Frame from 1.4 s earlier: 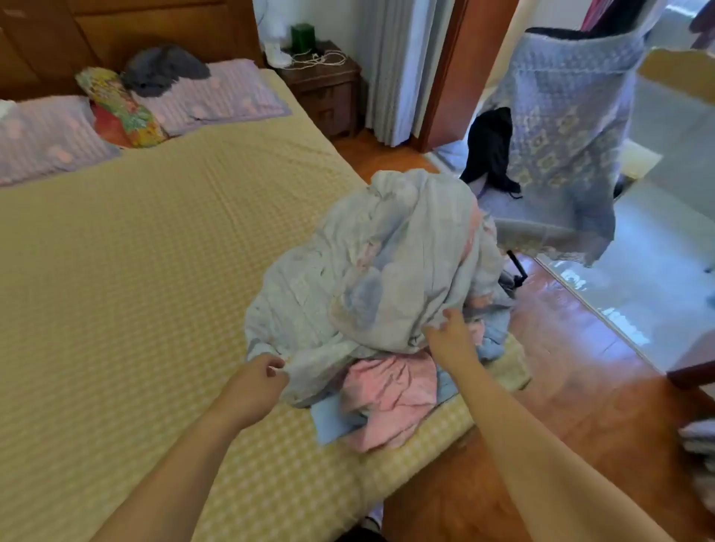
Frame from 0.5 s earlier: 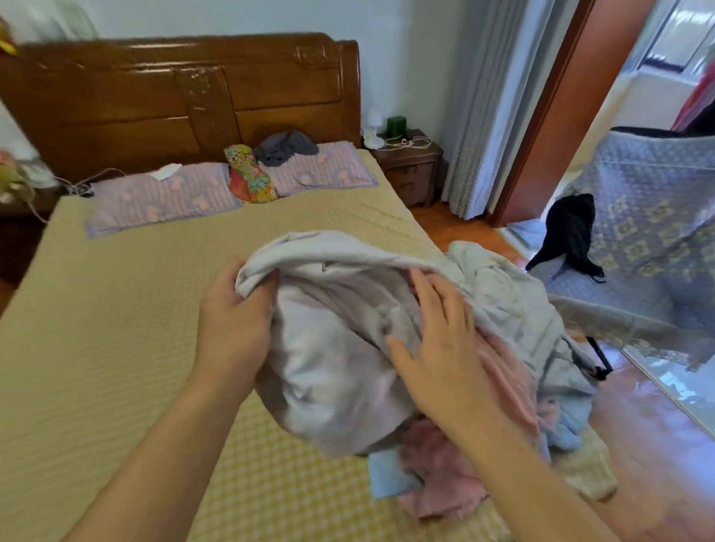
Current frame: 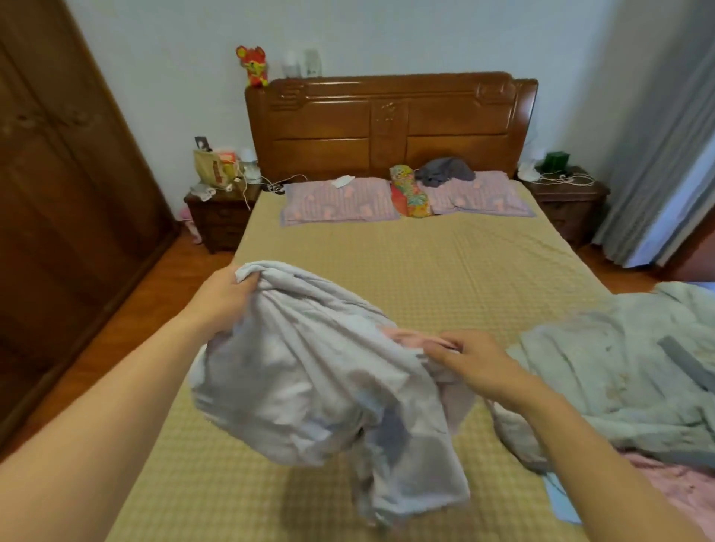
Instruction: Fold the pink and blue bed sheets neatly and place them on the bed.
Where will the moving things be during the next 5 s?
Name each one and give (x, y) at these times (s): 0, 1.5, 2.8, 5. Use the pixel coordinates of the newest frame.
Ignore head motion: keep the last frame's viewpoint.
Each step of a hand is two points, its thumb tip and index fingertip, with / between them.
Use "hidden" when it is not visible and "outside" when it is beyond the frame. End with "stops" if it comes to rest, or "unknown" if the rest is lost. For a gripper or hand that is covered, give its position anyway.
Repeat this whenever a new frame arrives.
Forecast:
pink and blue leaf-print sheet: (341, 386) (361, 216) (330, 306) (416, 501)
left hand: (255, 270)/(266, 274) (293, 53)/outside (248, 169)/(272, 170) outside
right hand: (422, 350)/(438, 370) outside (388, 137)/(385, 123) outside

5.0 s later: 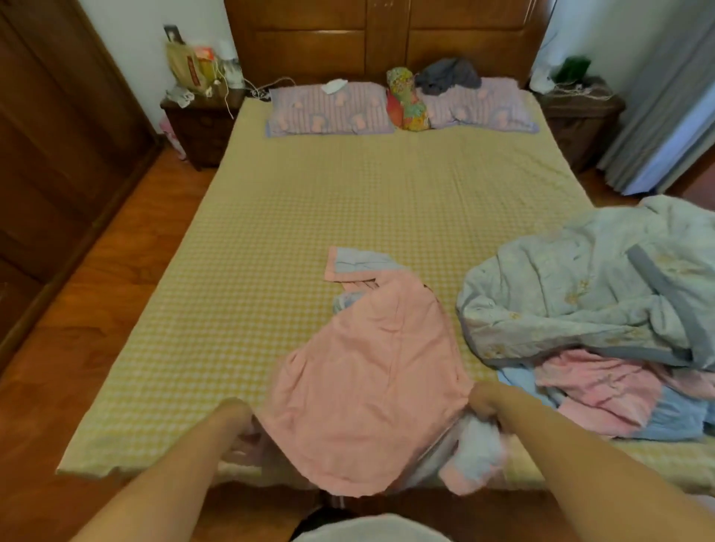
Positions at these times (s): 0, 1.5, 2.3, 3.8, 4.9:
pink and blue leaf-print sheet: (374, 380) (320, 338) (299, 365) (331, 292) (317, 322)
left hand: (253, 437)/(262, 438) (120, 449)/(117, 425) (142, 488)/(138, 500) (235, 372)/(210, 377) (236, 320)/(239, 317)
right hand: (479, 415)/(483, 419) (522, 475)/(508, 443) (437, 500)/(444, 497) (397, 380)/(405, 374) (375, 327)/(370, 325)

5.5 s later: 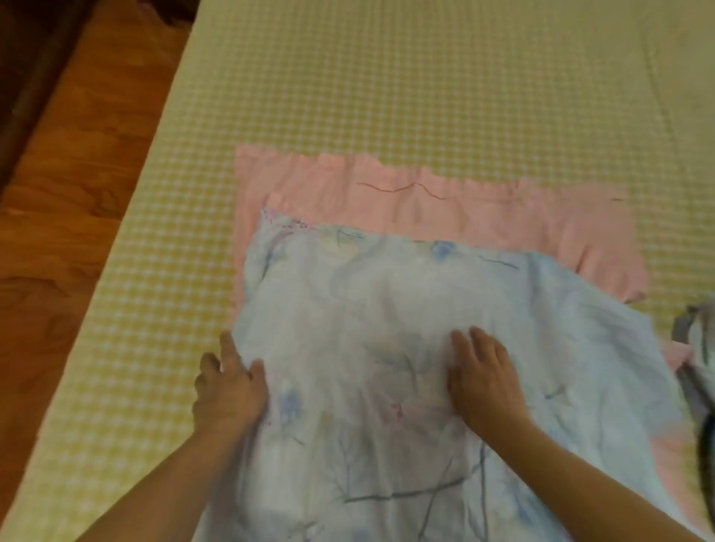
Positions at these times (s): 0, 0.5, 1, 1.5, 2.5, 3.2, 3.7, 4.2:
pink and blue leaf-print sheet: (430, 358) (430, 374) (405, 441) (382, 473) (361, 380) (334, 384) (302, 413) (283, 427)
left hand: (257, 361)/(224, 337) (216, 468)/(204, 487) outside (217, 395)/(205, 381) (218, 240)/(211, 237) (209, 343)/(189, 353) (144, 390)/(133, 391) (167, 492)/(144, 488)
right hand: (457, 369)/(463, 342) outside/(451, 502) outside (418, 393)/(410, 355) (437, 273)/(450, 265) (320, 289)/(315, 262) (270, 305)/(270, 281) (208, 278)/(212, 252)

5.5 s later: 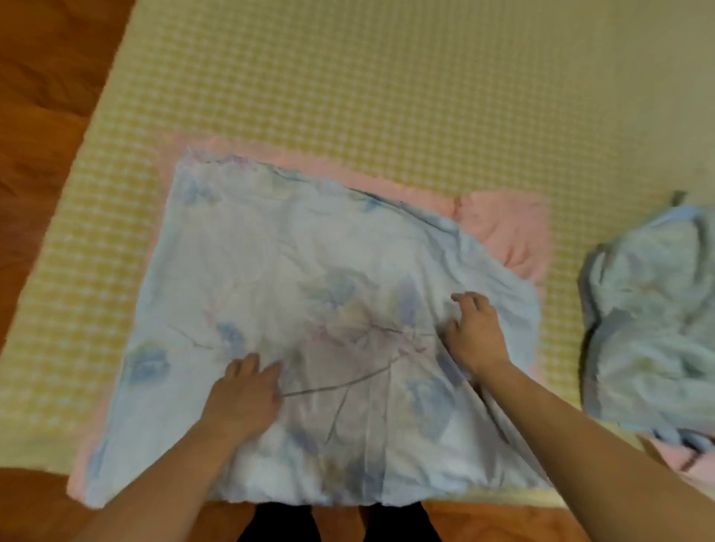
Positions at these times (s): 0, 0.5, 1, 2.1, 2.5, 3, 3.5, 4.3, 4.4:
pink and blue leaf-print sheet: (324, 330) (406, 318) (432, 311) (482, 330) (464, 317) (456, 276) (435, 279) (453, 292) (447, 291)
left hand: (273, 388)/(273, 360) (406, 247)/(415, 218) (453, 205)/(442, 188) (547, 218)/(542, 207) (485, 226)/(474, 218) (441, 187)/(425, 180) (403, 191)/(397, 184) (440, 201)/(419, 210) (457, 211)/(442, 212)
right hand: (456, 327)/(457, 305) (505, 302)/(503, 304) (515, 313)/(511, 314) (582, 420)/(581, 421) (571, 321)/(571, 331) (608, 206)/(599, 208) (568, 226)/(570, 228) (552, 269)/(554, 275) (548, 229)/(549, 226)

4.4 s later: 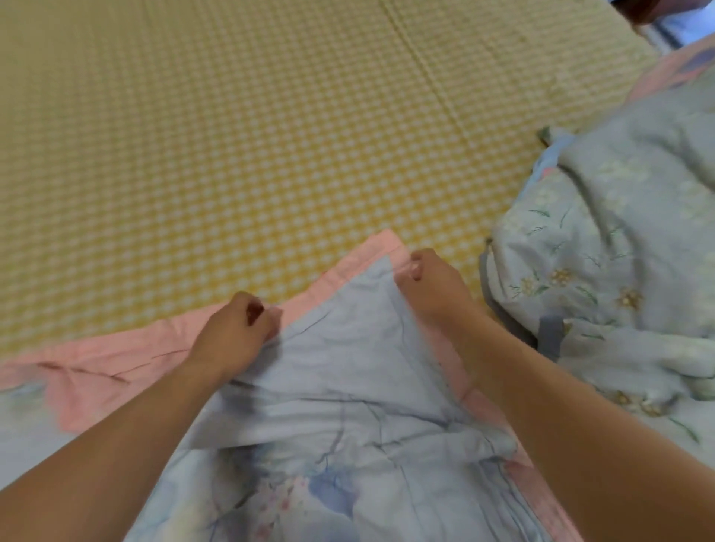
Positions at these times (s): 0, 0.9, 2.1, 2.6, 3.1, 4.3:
pink and blue leaf-print sheet: (307, 430) (316, 403) (243, 423) (229, 434) (222, 427) (335, 450)
left hand: (279, 308)/(264, 317) (304, 304)/(303, 317) (141, 336)/(143, 340) (126, 321)/(121, 325) (78, 333)/(73, 346) (448, 387)/(474, 365)
right hand: (401, 270)/(407, 261) (396, 227)/(412, 227) (323, 251)/(314, 233) (278, 287)/(283, 274) (302, 257)/(298, 265) outside

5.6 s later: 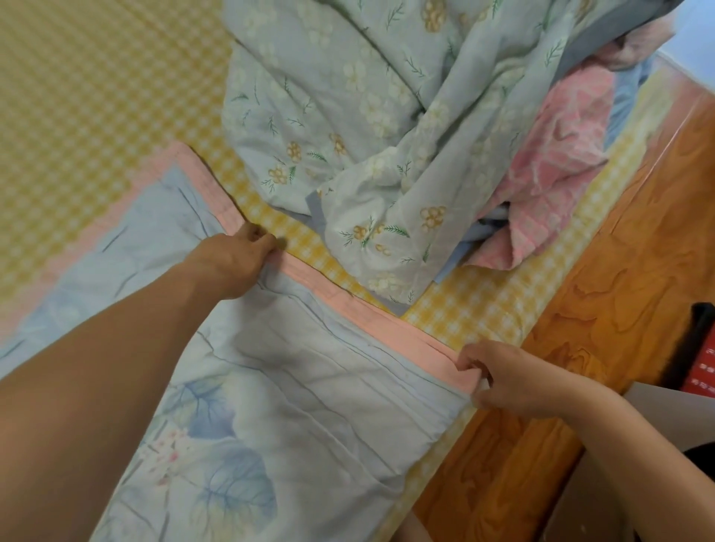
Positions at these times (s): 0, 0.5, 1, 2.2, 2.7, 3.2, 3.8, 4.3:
pink and blue leaf-print sheet: (223, 386) (219, 384) (215, 402) (116, 495) (121, 483) (105, 529) outside outside
left hand: (262, 253)/(270, 237) (253, 247)/(268, 224) (309, 294)/(283, 249) outside/(273, 508) outside/(284, 507) (254, 519)/(259, 473) outside outside
right hand: (475, 398)/(458, 372) (464, 399)/(452, 364) (469, 369)/(469, 364) (300, 319)/(298, 283) (201, 200)/(197, 165) (193, 313)/(150, 287) outside outside

